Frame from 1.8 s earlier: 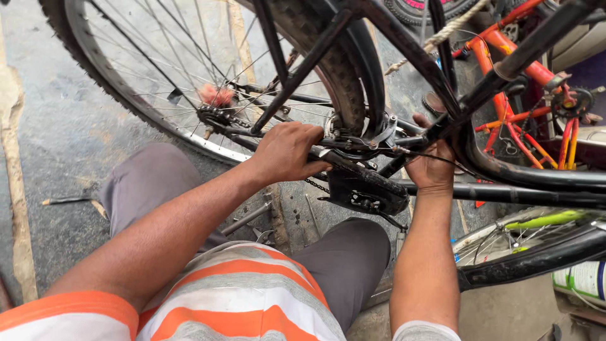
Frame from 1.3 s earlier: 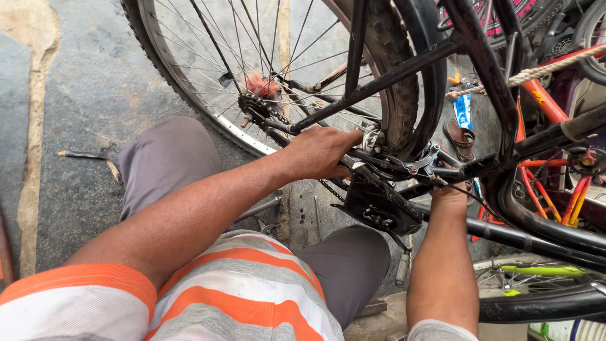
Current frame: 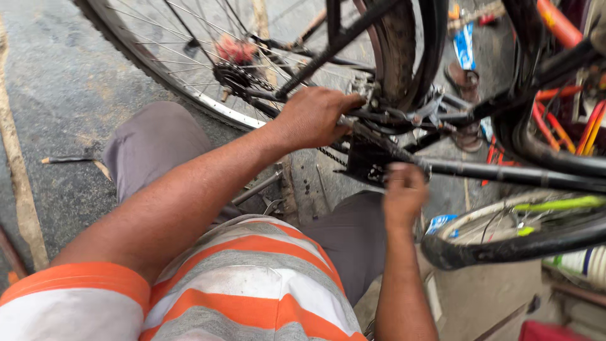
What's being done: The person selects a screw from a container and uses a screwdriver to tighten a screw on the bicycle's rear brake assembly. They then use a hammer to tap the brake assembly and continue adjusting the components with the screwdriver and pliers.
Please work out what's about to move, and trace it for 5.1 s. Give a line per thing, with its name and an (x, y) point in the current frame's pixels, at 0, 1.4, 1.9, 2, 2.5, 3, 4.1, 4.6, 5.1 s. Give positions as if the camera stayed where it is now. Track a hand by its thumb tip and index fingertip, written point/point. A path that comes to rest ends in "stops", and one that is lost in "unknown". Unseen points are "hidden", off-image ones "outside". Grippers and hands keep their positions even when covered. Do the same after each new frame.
small purple-handled screwdriver: hidden (344, 152) (344, 146) (349, 138) (343, 138) (341, 140) (299, 242) stops
long blue-handled screwdriver: (323, 189) (323, 189) (323, 189) (323, 189) (323, 189) (323, 189) (330, 208) (353, 186) (347, 168)
left hand: (350, 130)/(357, 102) (342, 123)/(344, 87) unknown
right hand: (398, 166)/(395, 169) (335, 171)/(344, 154) (346, 142)/(340, 127) (348, 138)/(344, 126) (335, 141)/(330, 135) (338, 143)/(329, 143) (324, 232)/(334, 219) (336, 219)/(353, 210) (332, 187)/(346, 181)

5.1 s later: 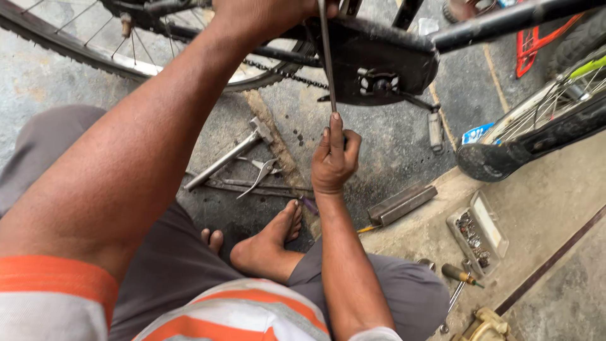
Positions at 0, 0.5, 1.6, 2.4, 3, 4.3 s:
long blue-handled screwdriver: (332, 95) (330, 95) (325, 96) (313, 102) (321, 179) (317, 182)
right hand: (327, 128)/(338, 113) (326, 150)/(337, 130) (326, 155)/(338, 116) (308, 143)/(318, 125) (327, 178)/(334, 163) (363, 107)/(366, 97)

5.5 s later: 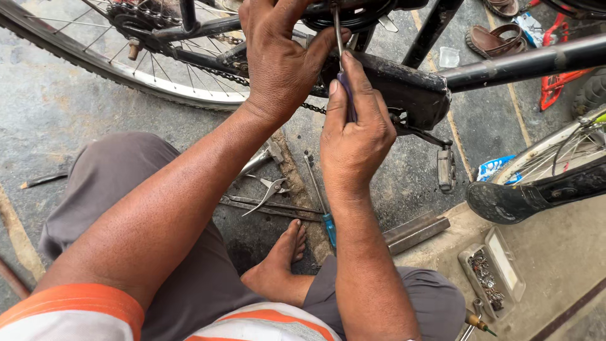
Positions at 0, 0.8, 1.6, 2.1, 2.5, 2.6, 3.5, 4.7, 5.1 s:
small purple-handled screwdriver: (343, 71) (342, 80) (345, 79) (341, 30) (339, 74) (338, 77) (345, 62) (355, 197) (355, 197)
long iron pincers: (265, 207) (265, 207) (265, 207) (265, 207) (265, 207) (265, 207) (265, 207) (265, 207) (247, 201)
left hand: (340, 33)/outside (342, 35)/outside (340, 42)/(341, 2) (336, 39)/(338, 8) (319, 44)/(332, 10) (318, 42)/(330, 8) (324, 55)/(343, 6) (325, 46)/(303, 20) (333, 51)/(308, 19)
right hand: (334, 85)/(348, 58) (341, 83)/(351, 61) (342, 76)/(353, 67) (336, 87)/(351, 49) (339, 78)/(344, 53) (339, 78)/(341, 56) (340, 73)/(335, 96) (272, 193)/(277, 172) (280, 210)/(278, 190)

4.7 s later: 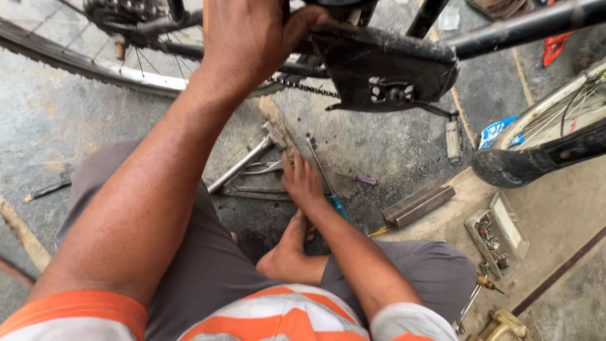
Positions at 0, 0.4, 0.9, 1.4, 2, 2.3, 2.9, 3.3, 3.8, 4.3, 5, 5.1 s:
long iron pincers: (256, 193) (251, 192) (359, 198) (353, 154) (356, 149) (363, 116) (359, 109) (330, 177) (317, 161) stops
small silver pliers: (268, 168) (268, 168) (268, 168) (268, 168) (268, 168) (268, 168) (268, 168) (268, 168) (268, 168) (302, 164) (311, 40) (311, 29)
left hand: (321, 22)/outside (329, 26)/outside (340, 24)/outside (344, 26)/outside (356, 12)/outside (354, 26)/outside (350, 51)/outside outside outside outside/(322, 7) outside (330, 11)/outside
right hand: (276, 178)/(279, 157) (286, 194)/(281, 174) (378, 231)/(377, 225) (380, 187)/(361, 166) (374, 171)/(352, 181) (370, 150)/(364, 172) (357, 169)/(352, 172) (354, 207)/(361, 196) (296, 164)/(297, 151) (299, 173)/(299, 161) (295, 67)/(288, 44) (300, 51)/(287, 33)

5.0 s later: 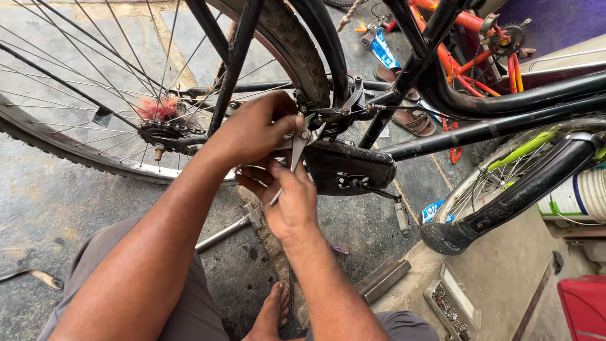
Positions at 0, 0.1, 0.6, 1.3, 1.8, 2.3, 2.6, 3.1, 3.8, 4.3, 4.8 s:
small silver pliers: (295, 152) (296, 146) (299, 127) (303, 128) (291, 133) (276, 233) (277, 249) stops
left hand: (303, 121)/(291, 106) (304, 131)/(291, 113) (289, 107)/(280, 110) (294, 120)/(283, 126) (274, 112)/(273, 110) (291, 145)/(280, 116) (288, 137)/(282, 114) (293, 130)/(293, 115) (292, 133)/(291, 105) (297, 134)/(290, 103) (299, 131)/(297, 101)
right hand: (277, 165)/(271, 149) (281, 154)/(271, 141) (295, 118)/(271, 107) (292, 135)/(262, 123) (279, 136)/(255, 133) (303, 195)/(304, 196) (350, 138)/(354, 137) (316, 156)/(328, 142) (314, 164)/(328, 140) (311, 165)/(323, 138) (322, 162)/(331, 138)

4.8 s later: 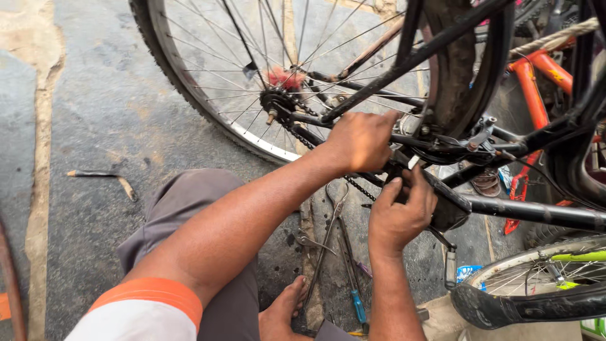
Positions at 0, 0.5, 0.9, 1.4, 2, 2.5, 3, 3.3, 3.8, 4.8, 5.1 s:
left hand: (384, 143)/(393, 115) (393, 138)/(399, 128) (397, 145)/(393, 126) (407, 165)/(386, 129) (386, 163)/(363, 146) (394, 186)/(362, 148) (376, 154)/(387, 118) (375, 148)/(394, 113) (390, 150)/(393, 134) (393, 172)/(403, 132) (394, 175)/(404, 131)
right hand: (396, 181)/(416, 162) (402, 183)/(424, 166) (371, 174)/(405, 156) (500, 172)/(489, 163) (481, 114)/(469, 108) (484, 109)/(476, 113) (462, 178)/(458, 178) (391, 172)/(410, 168) (400, 181)/(420, 167) (417, 189)/(418, 185) (409, 194)/(469, 186)

